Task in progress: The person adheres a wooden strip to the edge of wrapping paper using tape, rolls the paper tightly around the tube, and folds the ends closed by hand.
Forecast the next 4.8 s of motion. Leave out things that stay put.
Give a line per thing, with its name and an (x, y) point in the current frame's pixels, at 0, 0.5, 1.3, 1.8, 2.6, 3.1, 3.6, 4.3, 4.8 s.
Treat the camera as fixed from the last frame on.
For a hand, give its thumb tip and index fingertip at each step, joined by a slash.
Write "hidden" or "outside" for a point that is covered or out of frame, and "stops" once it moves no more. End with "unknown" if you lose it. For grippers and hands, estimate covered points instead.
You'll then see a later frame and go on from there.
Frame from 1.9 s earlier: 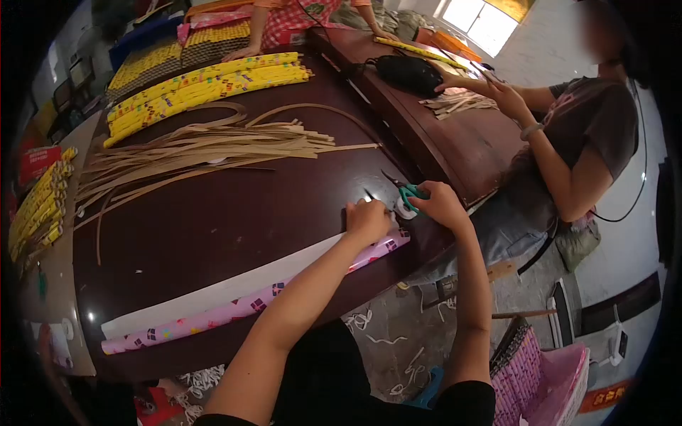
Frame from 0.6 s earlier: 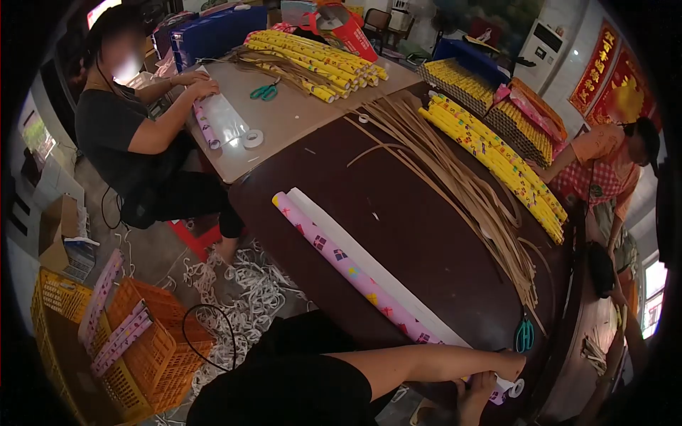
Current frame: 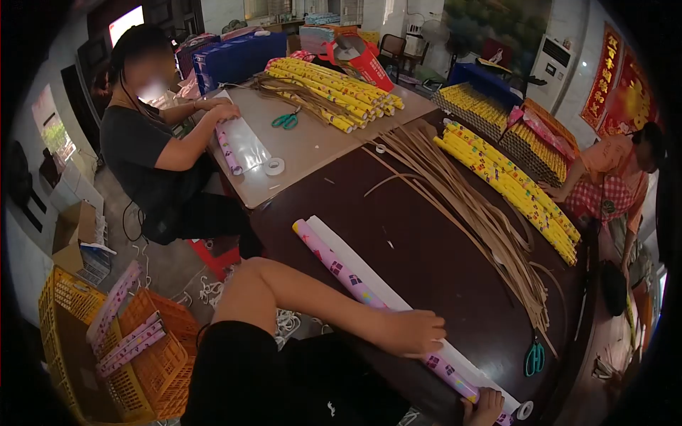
pink patterned wrapping paper roll: (386, 306) (376, 309) (375, 308) (392, 337) (406, 354) (408, 339) (406, 329) (428, 353) (422, 347)
white tape roll: (524, 410) (524, 410) (524, 410) (524, 410) (528, 402) (512, 317) stops
left hand: (423, 359)/(430, 347) (357, 311)/(365, 293) (357, 317)/(367, 299) (356, 315)/(373, 299) (356, 312)/(376, 300) (374, 315)/(393, 303) (378, 313)/(392, 303) (374, 314)/(382, 305) (373, 318)/(381, 304)
right hand: (477, 376)/(497, 365) (479, 355)/(497, 344) (502, 343)/(516, 336) (516, 418)/(515, 423) (519, 409)/(526, 408) (505, 326)/(511, 326) (372, 257)/(379, 252) (325, 234)/(326, 231) (323, 233)/(325, 229)

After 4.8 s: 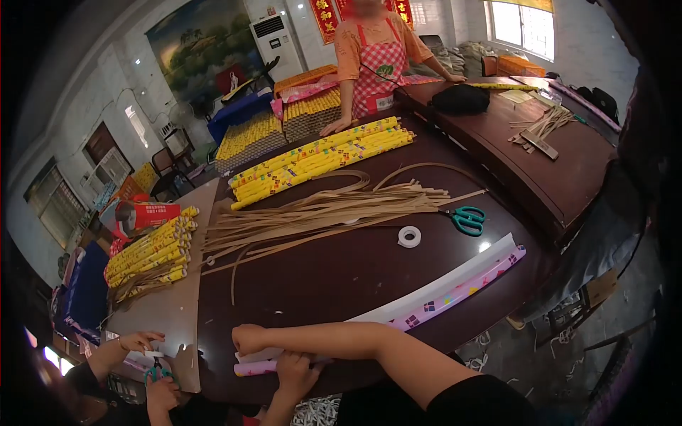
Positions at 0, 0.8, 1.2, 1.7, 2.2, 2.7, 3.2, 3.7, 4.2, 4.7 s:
pink patterned wrapping paper roll: (400, 318) (389, 326) (391, 326) (398, 329) (362, 332) (352, 332) stops
left hand: (327, 362)/(318, 351) (232, 359)/(214, 351) (234, 359)/(215, 349) (233, 363)/(213, 350) (236, 361)/(216, 353) (236, 360)/(213, 354) (235, 360)/(209, 356) stops

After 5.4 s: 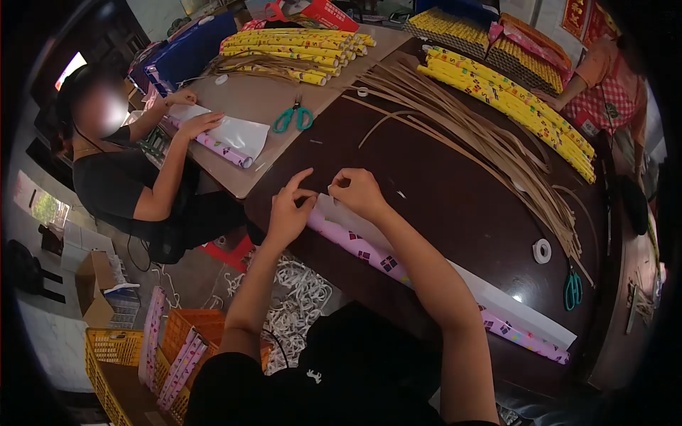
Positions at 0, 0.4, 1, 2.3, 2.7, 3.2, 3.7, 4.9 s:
pink patterned wrapping paper roll: (452, 279) (454, 282) (421, 282) (454, 309) (452, 305) (453, 305) (453, 304) (459, 310)
white tape backing strip: (331, 198) (333, 199) (348, 200) (528, 244) (533, 253) stops
left hand: (311, 199)/(306, 167) (314, 194)/(321, 167) (349, 254)/(359, 233) (345, 258)/(362, 234) stops
right hand: (331, 189)/(337, 189) (332, 190)/(336, 186) (353, 184)/(360, 181) (556, 177)/(558, 179) (505, 135)/(509, 135) (520, 123)/(521, 127) (588, 135)/(587, 136) (568, 250)/(568, 237)

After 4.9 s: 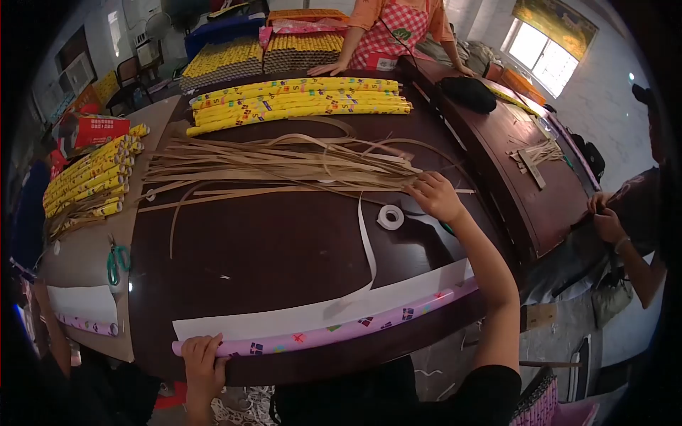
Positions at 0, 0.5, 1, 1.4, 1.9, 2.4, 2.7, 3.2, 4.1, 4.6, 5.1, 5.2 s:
pink patterned wrapping paper roll: (352, 326) (343, 329) (337, 329) (350, 320) (364, 310) (325, 338) (267, 351) (273, 348) (262, 348) stops
long thin brown wooden strip: hidden (296, 193) (257, 202) (400, 144) (631, 294) (385, 373) (236, 346) (225, 336) stops
right hand: (416, 196)/(407, 186) (394, 192)/(388, 178) (262, 213)/(266, 201) (396, 14)/(400, 22) (639, 138)/(625, 142) (522, 316)/(509, 317) (242, 350)/(246, 353) (222, 336)/(226, 338) (222, 328)/(230, 331) (226, 329)/(234, 332) stops

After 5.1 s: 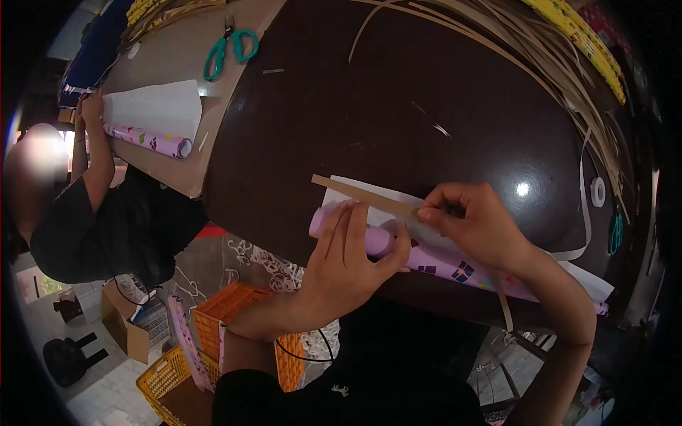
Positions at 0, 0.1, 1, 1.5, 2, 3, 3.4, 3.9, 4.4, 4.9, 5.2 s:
pink patterned wrapping paper roll: (458, 268) (458, 268) (456, 267) (456, 267) (462, 269) (474, 272) (494, 281) stops
long thin brown wooden strip: (400, 209) (400, 209) (399, 210) (402, 208) (407, 208) (473, 238) (515, 249) (520, 250) (515, 247) stops
left hand: (393, 247)/(399, 225) (396, 249)/(400, 224) (403, 254)/(399, 224) (404, 256)/(398, 226) unknown
right hand: (421, 214)/(422, 220) (421, 214)/(422, 220) (421, 214)/(424, 220) (421, 213)/(425, 219) (422, 212)/(426, 217) (496, 254)/(500, 239) (536, 257)/(542, 251) (538, 258)/(545, 253) (537, 256)/(544, 251) (539, 258)/(550, 250) (540, 259)/(549, 242)

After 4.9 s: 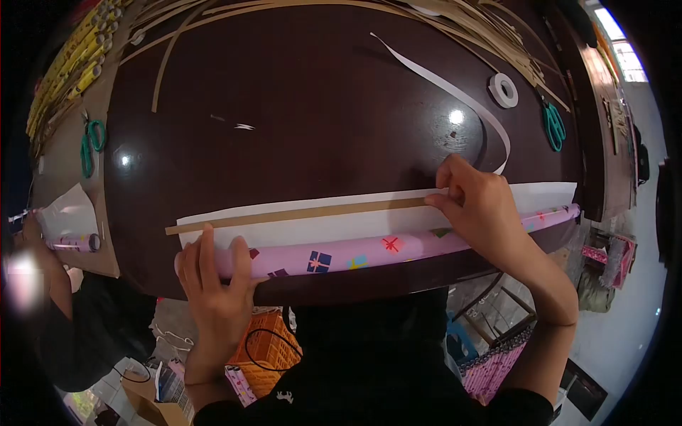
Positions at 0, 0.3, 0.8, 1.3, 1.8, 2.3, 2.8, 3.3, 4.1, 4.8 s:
pink patterned wrapping paper roll: (396, 245) (393, 245) (398, 245) (408, 243) (421, 240) (422, 238) (439, 240) (442, 238) (456, 233) (474, 229)
white tape backing strip: (460, 96) (460, 96) (460, 96) (460, 96) (460, 96) (460, 96) (460, 96) (460, 96) (460, 96) (601, 148)
long thin brown wooden strip: (394, 203) (386, 205) (389, 206) (394, 205) (397, 205) (390, 206) (399, 205) (438, 202) (430, 203) (427, 205)
left hand: (249, 273)/(237, 242) (256, 274)/(241, 239) (266, 279)/(246, 236) (339, 277)/(322, 228) (325, 268)/(316, 220) (406, 265)/(409, 225) (410, 258)/(407, 221) (415, 255)/(415, 215) (413, 248)/(440, 223) (402, 251)/(440, 223)
right hand: (435, 201)/(445, 187) (437, 202)/(437, 180) (419, 268)/(416, 201) (414, 265)/(416, 198) (416, 262)/(419, 200) (420, 257)/(419, 199) (426, 267)/(421, 197) (470, 234)/(477, 189) (443, 276)/(466, 257) (633, 150)/(628, 149)

